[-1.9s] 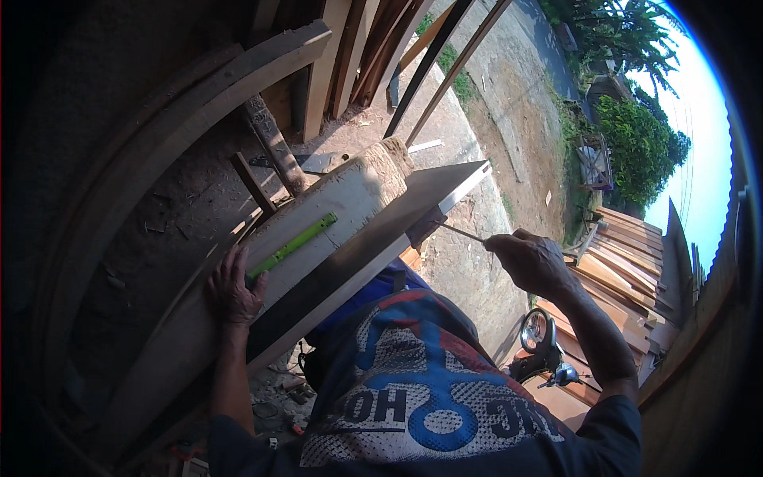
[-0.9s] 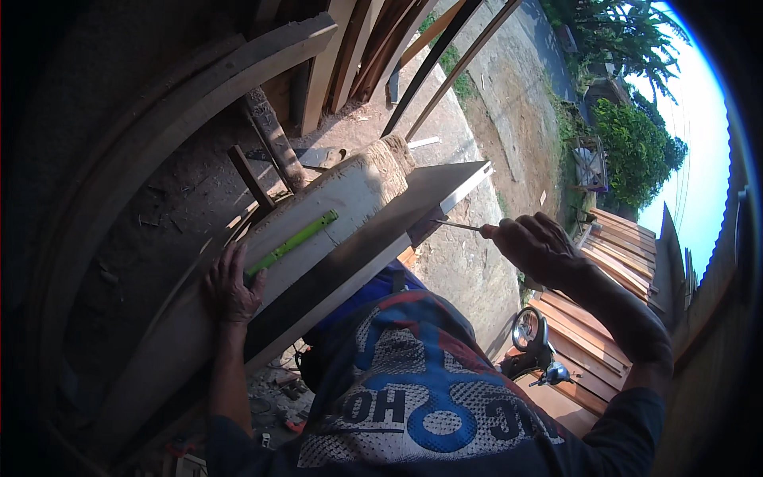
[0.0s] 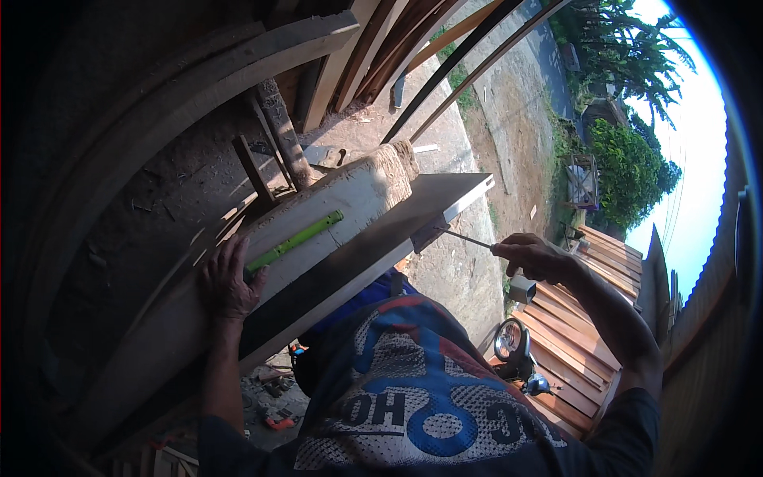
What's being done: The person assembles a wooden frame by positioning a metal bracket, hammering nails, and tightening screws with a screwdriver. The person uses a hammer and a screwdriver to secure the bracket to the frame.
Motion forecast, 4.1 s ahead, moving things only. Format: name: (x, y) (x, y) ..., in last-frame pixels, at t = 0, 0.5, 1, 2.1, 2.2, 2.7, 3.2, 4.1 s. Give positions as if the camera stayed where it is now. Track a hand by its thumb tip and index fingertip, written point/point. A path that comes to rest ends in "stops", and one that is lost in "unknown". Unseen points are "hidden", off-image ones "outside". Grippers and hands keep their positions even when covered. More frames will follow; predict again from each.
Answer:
right hand: (499, 251)/(498, 250) (499, 239)/(497, 247) (506, 235)/(500, 239) (503, 234)/(498, 237) (502, 242)/(499, 244) (504, 237)/(503, 248) (502, 236)/(498, 246) (504, 250)/(498, 236)

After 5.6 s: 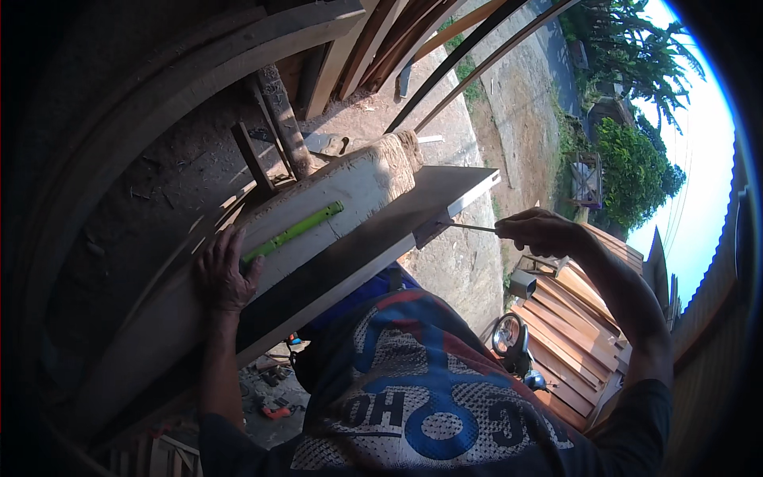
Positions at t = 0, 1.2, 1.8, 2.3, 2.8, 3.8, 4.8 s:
screwdriver: (490, 230) (486, 234) (479, 236) (477, 232) (485, 229) (469, 260) (469, 248)
right hand: (509, 240)/(497, 236) (501, 242)/(496, 231) (504, 247)/(495, 239) (505, 251)/(487, 231) (498, 231)/(493, 229) (491, 279)/(477, 267) (482, 254)/(481, 244)

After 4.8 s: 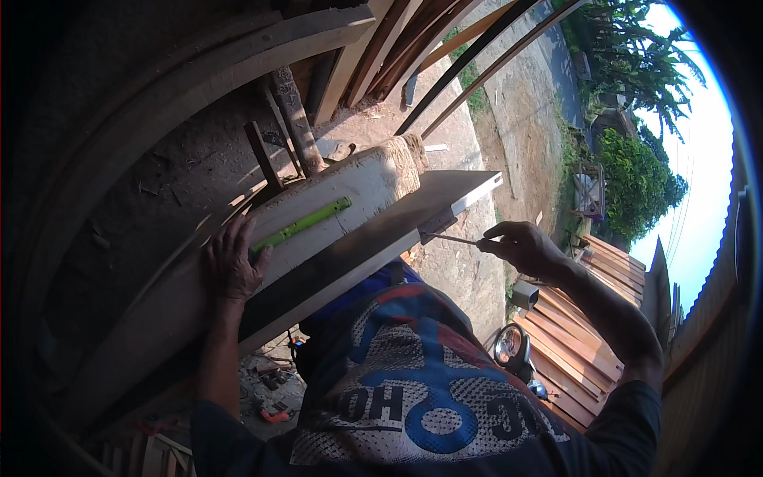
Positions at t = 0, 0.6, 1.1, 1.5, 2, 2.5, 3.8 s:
screwdriver: (471, 242) (465, 245) (464, 249) (470, 226) (380, 183) (322, 345) (336, 410)
green-handled hammer: (299, 225) (299, 225) (299, 225) (300, 227) (223, 240) (359, 303) (313, 426)
left hand: (266, 247)/(250, 218) (266, 250)/(250, 220) (266, 254)/(250, 224) (271, 252)/(258, 224) (252, 262)/(251, 255) (342, 313)/(336, 297) (327, 416)/(310, 406)
right hand: (484, 247)/(483, 239) (490, 258)/(478, 247) (485, 263)/(472, 251) (484, 231)/(477, 220) (404, 210)/(391, 199) (379, 322)/(360, 331) (265, 438)/(264, 439)

